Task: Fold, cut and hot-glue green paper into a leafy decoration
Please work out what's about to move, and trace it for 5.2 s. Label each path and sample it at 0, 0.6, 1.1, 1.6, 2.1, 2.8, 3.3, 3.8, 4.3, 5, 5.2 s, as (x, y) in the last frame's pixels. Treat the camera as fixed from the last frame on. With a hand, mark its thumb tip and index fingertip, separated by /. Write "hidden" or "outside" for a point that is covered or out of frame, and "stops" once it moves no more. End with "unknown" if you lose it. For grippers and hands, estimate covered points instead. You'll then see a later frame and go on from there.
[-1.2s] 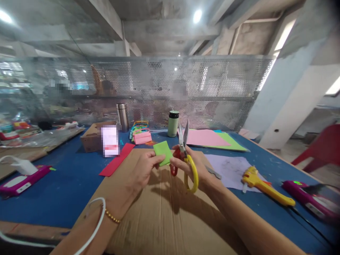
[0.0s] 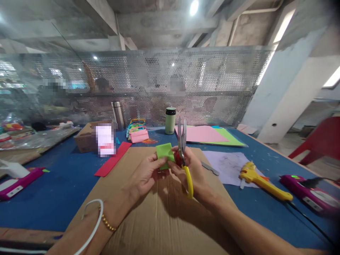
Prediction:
scissors with yellow and red handles: (183, 160) (183, 162) (191, 158) (191, 156) (188, 154) (182, 161) (173, 171) (174, 170) (172, 173) stops
folded green paper: (165, 155) (164, 154) (159, 149) (169, 162) (170, 172) (143, 150) (136, 146) (136, 146) (142, 151) (147, 155) (147, 155)
left hand: (170, 158)/(169, 156) (168, 155)/(167, 158) (164, 149)/(162, 151) (173, 160)/(169, 169) (172, 161)/(168, 172) (143, 143)/(143, 144) (135, 140)/(133, 141) (136, 140)/(132, 143) (141, 144)/(139, 146) (147, 150)/(145, 150) (147, 149)/(144, 150)
right hand: (169, 163)/(172, 153) (168, 164)/(171, 154) (175, 156)/(178, 148) (174, 156)/(178, 145) (173, 160)/(174, 152) (171, 161)/(171, 157) (171, 171)/(166, 162) (173, 170)/(167, 161) (169, 173)/(166, 165) (168, 177)/(162, 165) (167, 178)/(162, 165)

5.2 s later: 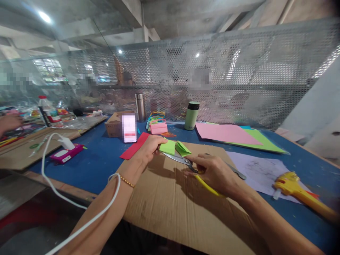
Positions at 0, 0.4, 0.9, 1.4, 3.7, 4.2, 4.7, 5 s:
right hand: (186, 172)/(182, 159) (186, 171)/(182, 160) (186, 172)/(183, 160) (187, 172)/(182, 160) (189, 170)/(185, 161) stops

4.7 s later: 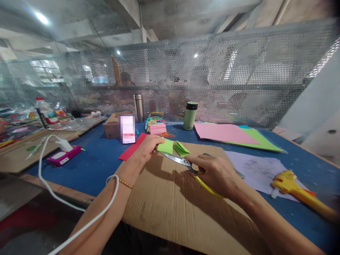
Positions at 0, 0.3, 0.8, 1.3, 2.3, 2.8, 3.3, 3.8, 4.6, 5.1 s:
scissors with yellow and red handles: (191, 169) (191, 169) (197, 165) (197, 166) (196, 166) (194, 168) stops
folded green paper: (166, 147) (166, 145) (157, 138) (158, 140) (161, 143) (165, 147) (167, 148) stops
left hand: (166, 142)/(164, 144) (166, 142)/(162, 144) (159, 135)/(151, 138) (159, 136)/(153, 139) (161, 139)/(156, 140) (166, 143)/(162, 144) (167, 143)/(163, 144) unknown
right hand: (190, 170)/(186, 165) (189, 169)/(184, 164) (192, 165)/(188, 156) (192, 165)/(187, 154) (192, 166)/(187, 157) (188, 169)/(183, 157) (187, 172)/(183, 159) (187, 174)/(184, 163) (187, 173)/(184, 160) (186, 173)/(187, 168)

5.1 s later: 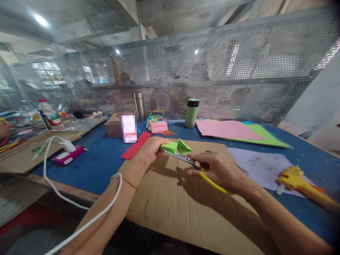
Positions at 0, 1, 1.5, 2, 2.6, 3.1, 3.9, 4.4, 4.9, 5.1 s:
scissors with yellow and red handles: (196, 167) (196, 167) (196, 167) (196, 167) (196, 167) (196, 168) (204, 154) (213, 147) (209, 151) (207, 151)
folded green paper: (170, 147) (170, 146) (169, 144) (168, 144) (169, 145) (169, 144) (186, 155) (194, 147) (191, 152) (189, 151)
left hand: (171, 142)/(166, 145) (170, 141)/(168, 145) (170, 141)/(163, 146) (169, 140)/(163, 144) (170, 140)/(165, 143) (170, 140)/(164, 143) (190, 145)/(190, 151) (195, 154)/(188, 162) (195, 153)/(191, 157) (192, 151)/(187, 155)
right hand: (188, 171)/(189, 166) (187, 170)/(192, 169) (186, 171)/(190, 168) (187, 171)/(192, 170) (187, 172)/(190, 170) (187, 172)/(191, 172) (187, 159)/(188, 149) (195, 151)/(202, 148) (191, 155)/(192, 148) (190, 156)/(191, 148)

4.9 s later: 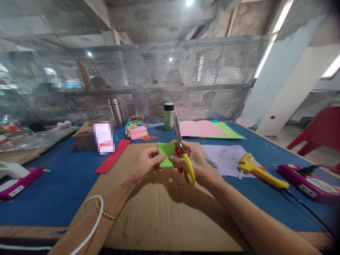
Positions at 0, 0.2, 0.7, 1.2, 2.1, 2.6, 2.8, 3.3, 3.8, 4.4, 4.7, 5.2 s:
scissors with yellow and red handles: (182, 151) (181, 151) (181, 152) (181, 152) (178, 160) (176, 160) (176, 160) (176, 160) (177, 160) (177, 160) (178, 159) (181, 159)
folded green paper: (167, 154) (165, 154) (164, 151) (154, 140) stops
left hand: (171, 155)/(168, 159) (168, 153)/(165, 158) (167, 151)/(166, 155) (154, 141)/(154, 143) stops
right hand: (166, 158)/(168, 150) (165, 159)/(167, 151) (164, 158)/(167, 148) (169, 153)/(168, 149) (167, 159)/(167, 163) (167, 159)/(172, 168) (167, 159)/(171, 168) (166, 159)/(171, 167) (166, 158)/(169, 168) (166, 158)/(168, 166) (167, 159)/(169, 166) (169, 160)/(170, 162)

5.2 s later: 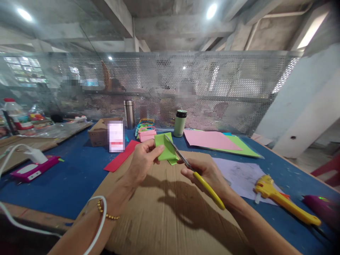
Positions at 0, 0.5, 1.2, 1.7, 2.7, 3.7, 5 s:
scissors with yellow and red handles: (192, 170) (195, 169) (195, 170) (195, 171) (194, 162) (193, 167) (197, 182)
folded green paper: (165, 146) (165, 148) (167, 152) (167, 152) (162, 149) (162, 149) (175, 164)
left hand: (167, 146)/(166, 150) (166, 147)/(164, 152) (169, 151)/(166, 156) (169, 151)/(166, 156) (165, 149)/(163, 150) (167, 147)/(167, 149) (178, 162)/(179, 161)
right hand: (180, 169)/(179, 171) (182, 170)/(180, 170) (182, 170)/(181, 174) (182, 170)/(179, 169) (186, 161)/(191, 168) (196, 168)/(196, 168) (184, 166)/(188, 174)

